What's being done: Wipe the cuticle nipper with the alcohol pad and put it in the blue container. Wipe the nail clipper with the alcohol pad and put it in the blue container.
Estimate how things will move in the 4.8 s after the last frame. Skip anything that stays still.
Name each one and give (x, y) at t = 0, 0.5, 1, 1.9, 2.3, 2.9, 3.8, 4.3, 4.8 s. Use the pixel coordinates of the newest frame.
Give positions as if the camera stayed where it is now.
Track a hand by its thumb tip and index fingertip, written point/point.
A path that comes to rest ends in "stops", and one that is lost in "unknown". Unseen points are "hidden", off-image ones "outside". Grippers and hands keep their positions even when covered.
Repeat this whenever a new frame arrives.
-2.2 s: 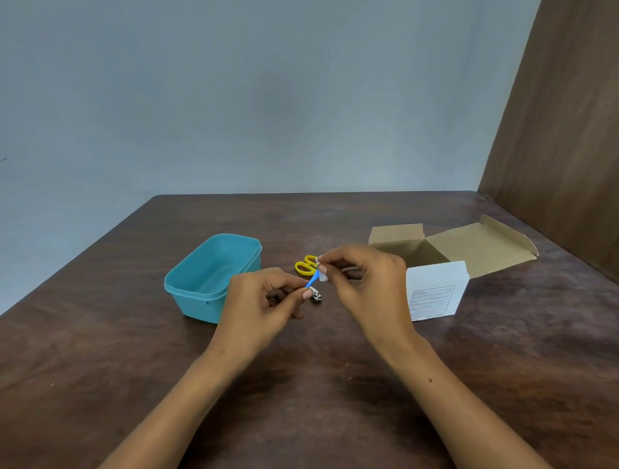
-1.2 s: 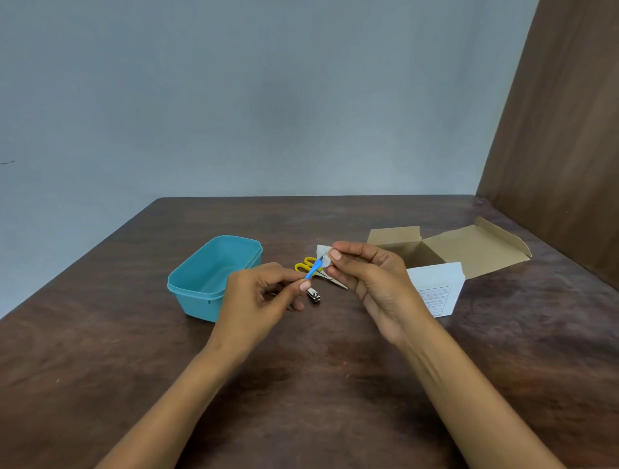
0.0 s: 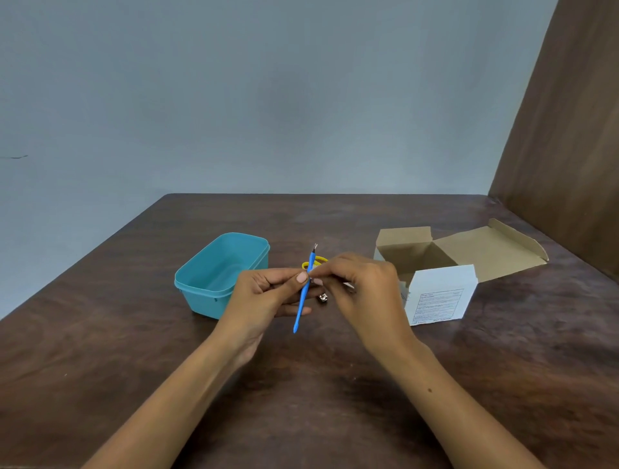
blue cuticle tool: (305, 289) (306, 295) (269, 251) (234, 270) (222, 277) stops
white alcohol pad: (316, 280) (313, 279) (320, 267) (327, 269) (338, 265) (336, 268) (334, 259) (321, 262) (309, 279)
metal nail clipper: (322, 296) (322, 296) (322, 296) (322, 296) (322, 296) (323, 302) (325, 276) (315, 271) (310, 268)
left hand: (308, 275)/(321, 271) (311, 276)/(322, 274) (278, 236)/(281, 238) (246, 234)/(245, 239) (296, 282)/(322, 275) (315, 296)/(327, 290) (326, 288)/(320, 273) (328, 290)/(318, 259) (320, 291)/(298, 268)
right hand: (325, 274)/(313, 270) (317, 276)/(317, 271) (324, 262)/(325, 265) (330, 265)/(329, 266) (345, 261)/(332, 254) (348, 263)/(331, 258) (340, 265)/(338, 256) (330, 268)/(324, 258) (318, 283)/(310, 274)

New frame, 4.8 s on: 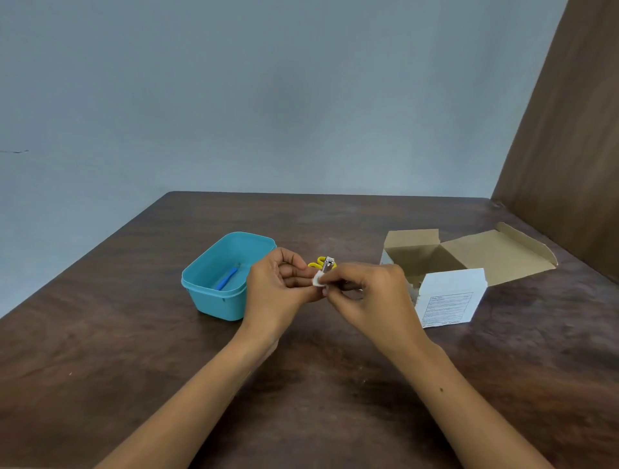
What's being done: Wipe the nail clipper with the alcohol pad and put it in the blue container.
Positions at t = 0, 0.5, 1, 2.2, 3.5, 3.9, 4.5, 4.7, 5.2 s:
white alcohol pad: (318, 280) (329, 261) (330, 262) (329, 267) (327, 272) (334, 264) (329, 266) (332, 263) (327, 267)
metal nail clipper: (325, 270) (327, 274) (330, 274) (330, 279) (328, 277) (326, 273) (327, 282) (331, 281) (325, 276)
left hand: (328, 293)/(307, 269) (335, 292)/(320, 259) (324, 278)/(329, 263) (333, 290)/(329, 262) (330, 286)/(334, 271) (330, 278)/(339, 267) (332, 282)/(342, 272) (334, 285)/(342, 272) (321, 269)/(335, 267)
right hand: (327, 284)/(319, 276) (338, 270)/(332, 260) (339, 269)/(334, 259) (335, 271)/(332, 265) (332, 273)/(332, 270) (344, 263)/(343, 263) (339, 270)/(333, 268) (340, 268)/(336, 266) (335, 275)/(327, 273)

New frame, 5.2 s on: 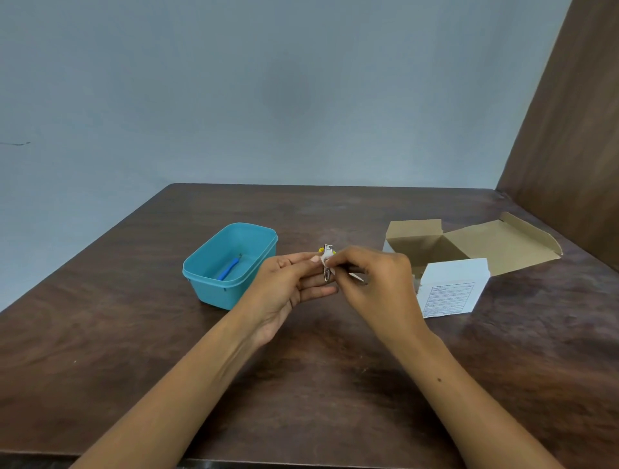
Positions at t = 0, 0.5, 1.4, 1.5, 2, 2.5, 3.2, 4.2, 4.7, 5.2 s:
white alcohol pad: (328, 256) (317, 278) (330, 252) (327, 262) (326, 263) (322, 272) (337, 245) (333, 254) (348, 249) (336, 255)
left hand: (322, 259)/(336, 257) (322, 257)/(335, 268) (327, 262)/(340, 263) (324, 262)/(337, 262) (326, 265)/(338, 265) (323, 253)/(336, 252) (326, 258)/(335, 251) (325, 260)/(332, 249) (320, 256)/(324, 247) (319, 257)/(322, 249)
right hand: (336, 265)/(328, 262) (328, 285)/(317, 282) (339, 260)/(333, 253) (335, 265)/(330, 259) (336, 268)/(332, 261) (322, 273)/(326, 267) (346, 249)/(343, 240) (346, 254)/(337, 248) (355, 245)/(355, 241) (345, 256)/(341, 252)

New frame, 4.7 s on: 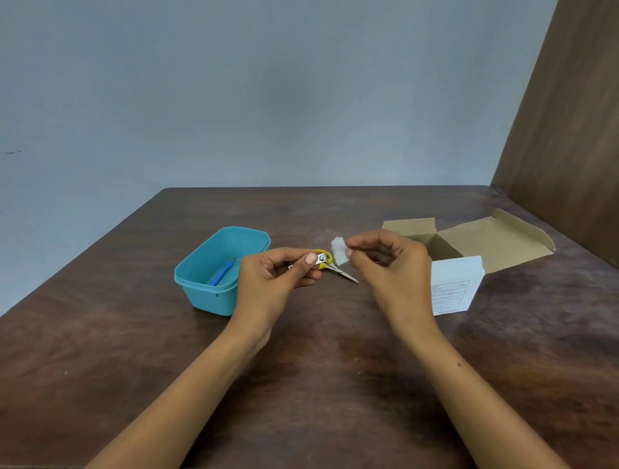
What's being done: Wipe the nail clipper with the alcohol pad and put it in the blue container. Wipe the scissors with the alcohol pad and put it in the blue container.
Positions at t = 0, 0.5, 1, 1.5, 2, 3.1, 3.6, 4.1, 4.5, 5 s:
white alcohol pad: (339, 250) (327, 257) (328, 265) (328, 263) (311, 274) (326, 271) (350, 248) (349, 251) stops
metal nail clipper: (315, 260) (315, 261) (315, 258) (317, 256) (236, 243) hidden (233, 281) stops
yellow-handled scissors: (331, 265) (331, 265) (331, 265) (331, 265) (331, 265) (331, 265) (331, 265) (333, 268) (327, 292) (327, 296)
left hand: (312, 258)/(316, 249) (311, 260)/(314, 252) (311, 257)/(314, 250) (311, 252)/(314, 242) (244, 233)/(239, 222) (236, 249)/(239, 251) (320, 269)/(330, 262) (317, 280)/(330, 270) (322, 291)/(326, 276) (323, 309)/(326, 286)
right hand: (347, 246)/(347, 243) (337, 258)/(332, 254) (338, 265)/(333, 263) (333, 264)/(330, 263) (318, 277)/(315, 275) (333, 271)/(328, 268) (351, 244)/(356, 255) (352, 248)/(353, 255) (351, 253)/(346, 255) (348, 252)/(345, 250)

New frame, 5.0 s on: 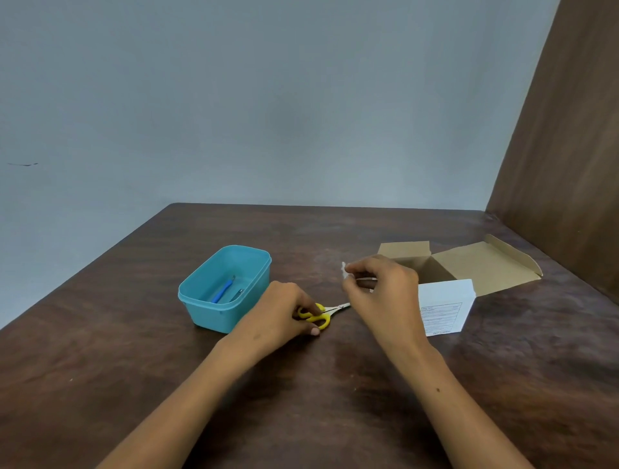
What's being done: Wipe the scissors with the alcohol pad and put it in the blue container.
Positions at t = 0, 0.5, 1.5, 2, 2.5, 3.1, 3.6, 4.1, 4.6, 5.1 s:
white alcohol pad: (345, 271) (352, 262) (330, 268) (325, 279) (310, 289) (311, 308) (326, 277) (326, 285) (329, 280) (338, 269)
yellow-handled scissors: (326, 312) (334, 271) (320, 271) (319, 275) (310, 268) (312, 275) (311, 278) (315, 282) (317, 277) (327, 283)
left hand: (321, 326)/(325, 303) (324, 285)/(334, 275) (318, 280)/(326, 271) (318, 280)/(325, 269) (307, 275)/(311, 263) (317, 283)/(316, 275) (319, 285)/(315, 277) (320, 287)/(318, 279) (319, 285)/(319, 276) (330, 292)/(325, 282)
right hand: (346, 272)/(344, 269) (356, 268)/(355, 261) (341, 277)/(332, 273) (330, 290)/(322, 283) (320, 300)/(309, 296) (321, 314)/(312, 316) (338, 287)/(328, 284) (333, 291)/(329, 289) (337, 287)/(328, 276) (340, 274)/(336, 269)

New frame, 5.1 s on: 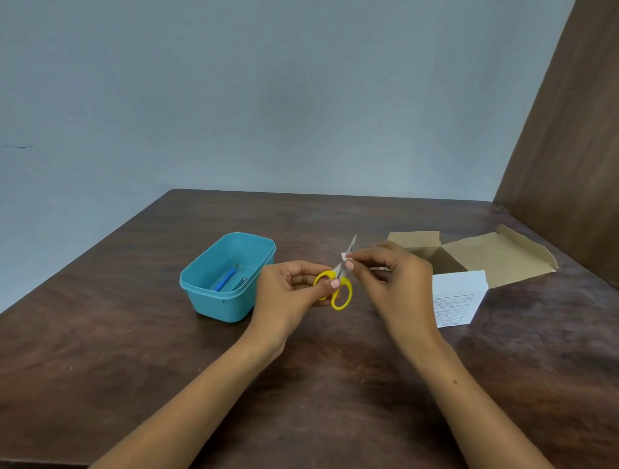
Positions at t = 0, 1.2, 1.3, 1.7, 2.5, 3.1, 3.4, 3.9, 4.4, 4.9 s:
white alcohol pad: (346, 258) (329, 276) (329, 288) (343, 266) (355, 256) (347, 257) (362, 246) (365, 238) (374, 236) (373, 230)
yellow-handled scissors: (339, 272) (330, 280) (329, 281) (338, 276) (342, 281) (337, 277) (345, 276) (343, 271) (348, 265) (346, 262)
left hand: (338, 282)/(332, 272) (323, 274)/(320, 266) (322, 274)/(321, 265) (337, 289)/(328, 271) (339, 291)/(333, 275) (333, 285)/(329, 269) (338, 287)/(335, 269) (334, 278)/(334, 265) (353, 301)/(337, 252) (335, 263)/(352, 271)
right hand: (348, 263)/(345, 258) (336, 281)/(325, 277) (331, 287)/(322, 284) (350, 265)/(342, 261) (361, 260)/(353, 252) (354, 262)/(346, 253) (372, 250)/(363, 241) (369, 242)/(368, 234) (376, 240)/(378, 230) (383, 235)/(380, 231)

